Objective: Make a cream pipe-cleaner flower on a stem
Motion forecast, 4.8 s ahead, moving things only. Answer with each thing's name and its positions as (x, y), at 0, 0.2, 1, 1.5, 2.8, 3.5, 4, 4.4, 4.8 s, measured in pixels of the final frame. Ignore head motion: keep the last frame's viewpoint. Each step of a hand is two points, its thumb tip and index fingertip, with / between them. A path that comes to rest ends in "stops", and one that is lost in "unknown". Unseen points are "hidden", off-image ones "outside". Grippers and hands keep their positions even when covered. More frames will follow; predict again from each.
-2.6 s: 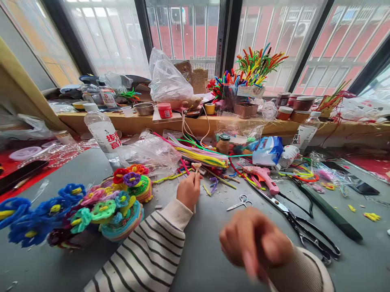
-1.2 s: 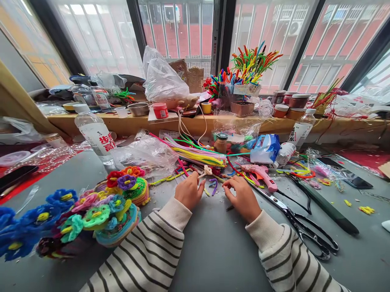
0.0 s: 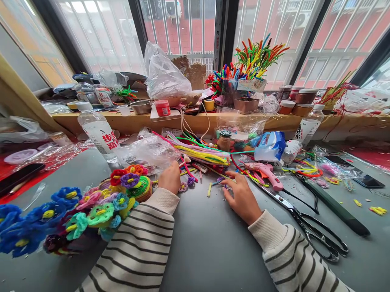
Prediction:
cream pipe-cleaner flower: (186, 159) (191, 161) (191, 156) (194, 161) (205, 167) (185, 157) (202, 162) (219, 172) (222, 172)
yellow pipe-cleaner piece: hidden hidden hidden hidden hidden (210, 174) (216, 183) (222, 184) (226, 190)
purple pipe-cleaner flower: (191, 182) (191, 182) (193, 177) (194, 182) (203, 188) (188, 186) (187, 187) (186, 189) (184, 191)
left hand: (176, 174)/(177, 170) (181, 174)/(182, 171) (187, 170)/(183, 170) (188, 172)/(186, 172) (205, 179)/(199, 179) (187, 174)/(181, 176) (203, 176)/(198, 173) (214, 187)/(210, 187) (225, 198)/(217, 194)
right hand: (225, 187)/(221, 184) (226, 187)/(222, 181) (226, 189)/(222, 184) (208, 175)/(203, 166) (216, 174)/(213, 176) (226, 179)/(225, 182) (229, 185)/(229, 188) (228, 185)/(227, 183) (228, 184)/(226, 186)

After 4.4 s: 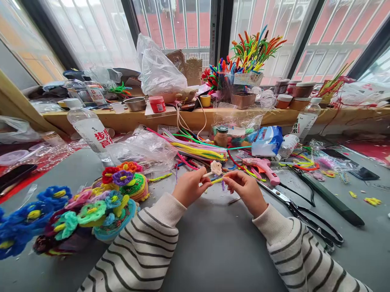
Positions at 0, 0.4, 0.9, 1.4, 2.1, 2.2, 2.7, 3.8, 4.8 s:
cream pipe-cleaner flower: (216, 168) (218, 168) (198, 156) (202, 174) (218, 174) (215, 172) (216, 171) (208, 163) (209, 163)
yellow pipe-cleaner piece: (218, 180) (222, 186) (212, 169) (216, 185) (223, 186) (223, 185) (223, 186) (222, 183) (222, 193)
left hand: (211, 183)/(206, 183) (222, 194)/(213, 190) (217, 180)/(200, 179) (212, 178)/(210, 175) (220, 188)/(218, 185) (220, 187)/(218, 184) (219, 187)/(216, 185) (220, 186)/(208, 188) (225, 194)/(207, 190)
right hand: (224, 181)/(223, 179) (224, 180)/(222, 182) (213, 191)/(213, 196) (216, 190)/(220, 194) (226, 186)/(226, 193) (228, 182)/(226, 192) (226, 183)/(225, 191) (226, 182)/(224, 187) (228, 189)/(228, 195)

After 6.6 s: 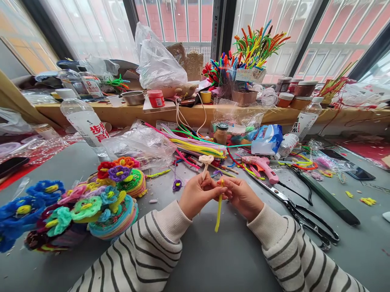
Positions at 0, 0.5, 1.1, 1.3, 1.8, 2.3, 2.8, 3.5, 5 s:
cream pipe-cleaner flower: (206, 160) (204, 162) (203, 161) (203, 161) (204, 161) (203, 162) (205, 163) (200, 161) (197, 160)
yellow pipe-cleaner piece: (220, 204) (225, 210) (214, 204) (212, 204) (213, 202) (220, 205) (218, 207) (216, 199) (212, 193)
left hand: (228, 190)/(206, 187) (230, 190)/(208, 188) (227, 191)/(206, 187) (226, 190)/(206, 187) (227, 191)/(207, 187) (226, 190)/(206, 189) (228, 193)/(207, 189) (224, 188)/(204, 186) (219, 182)/(200, 183)
right hand: (224, 181)/(220, 187) (225, 181)/(219, 187) (229, 183)/(232, 191) (228, 183)/(230, 193) (227, 184)/(232, 195) (224, 180)/(224, 185) (227, 180)/(230, 191) (238, 182)/(238, 185) (244, 189)/(243, 188)

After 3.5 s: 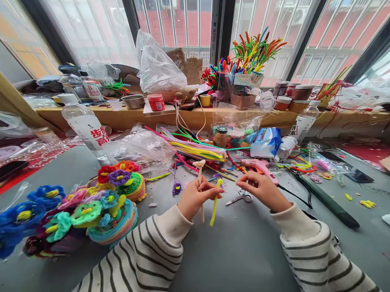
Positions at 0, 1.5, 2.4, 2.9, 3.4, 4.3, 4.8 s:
yellow pipe-cleaner piece: (216, 202) (211, 197) (213, 199) (213, 200) (213, 199) (213, 200) (209, 196)
right hand: (238, 185)/(237, 188) (244, 192)/(242, 191) (240, 186)/(239, 187) (240, 181)/(242, 182) (240, 178)/(243, 177) (241, 179)/(239, 172) (244, 198)/(242, 196)

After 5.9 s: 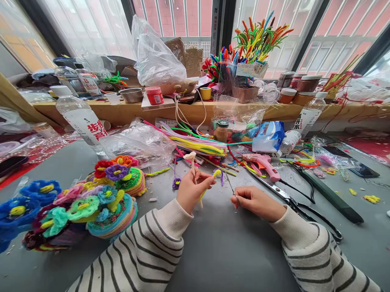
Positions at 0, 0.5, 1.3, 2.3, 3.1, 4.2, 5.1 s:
cream pipe-cleaner flower: (190, 157) (197, 157) (199, 158) (207, 160) (210, 162) (214, 167) (222, 172)
yellow pipe-cleaner piece: (211, 180) (219, 179) (222, 180) (220, 183) (224, 189) (224, 194) (226, 198)
small silver scissors: (232, 189) (230, 200) (233, 196) (232, 199) (235, 203) (235, 206) (236, 208)
left hand: (216, 178)/(198, 180) (221, 182)/(204, 182) (220, 182)/(202, 183) (221, 187)/(204, 186) (223, 193)/(207, 188) (221, 197)/(206, 189) (223, 202)/(218, 199)
right hand: (229, 199)/(236, 211) (231, 211)/(234, 220) (228, 203)/(238, 216) (229, 204)/(241, 219) (231, 208)/(244, 223) (232, 208)/(248, 227) (237, 201)/(253, 232)

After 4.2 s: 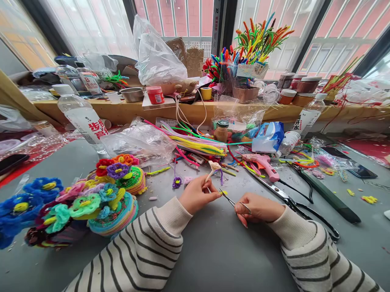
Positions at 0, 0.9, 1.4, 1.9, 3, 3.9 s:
cream pipe-cleaner flower: (214, 166) (222, 172) (219, 171) (219, 171) (216, 171) (203, 160)
yellow pipe-cleaner piece: (224, 193) (225, 197) (219, 196) (218, 193) (215, 194) hidden
small silver scissors: (235, 204) (235, 206) (232, 203) (228, 200) (227, 199) (235, 191)
left hand: (221, 196)/(206, 188) (223, 201)/(217, 198) (220, 198)/(215, 195) (215, 196)/(211, 193) (217, 196)/(211, 193) (210, 183)/(200, 182)
right hand: (232, 207)/(247, 226) (236, 199)/(252, 231) (231, 197)/(248, 222) (218, 188)/(237, 217) (222, 187)/(241, 212) (236, 190)/(249, 208)

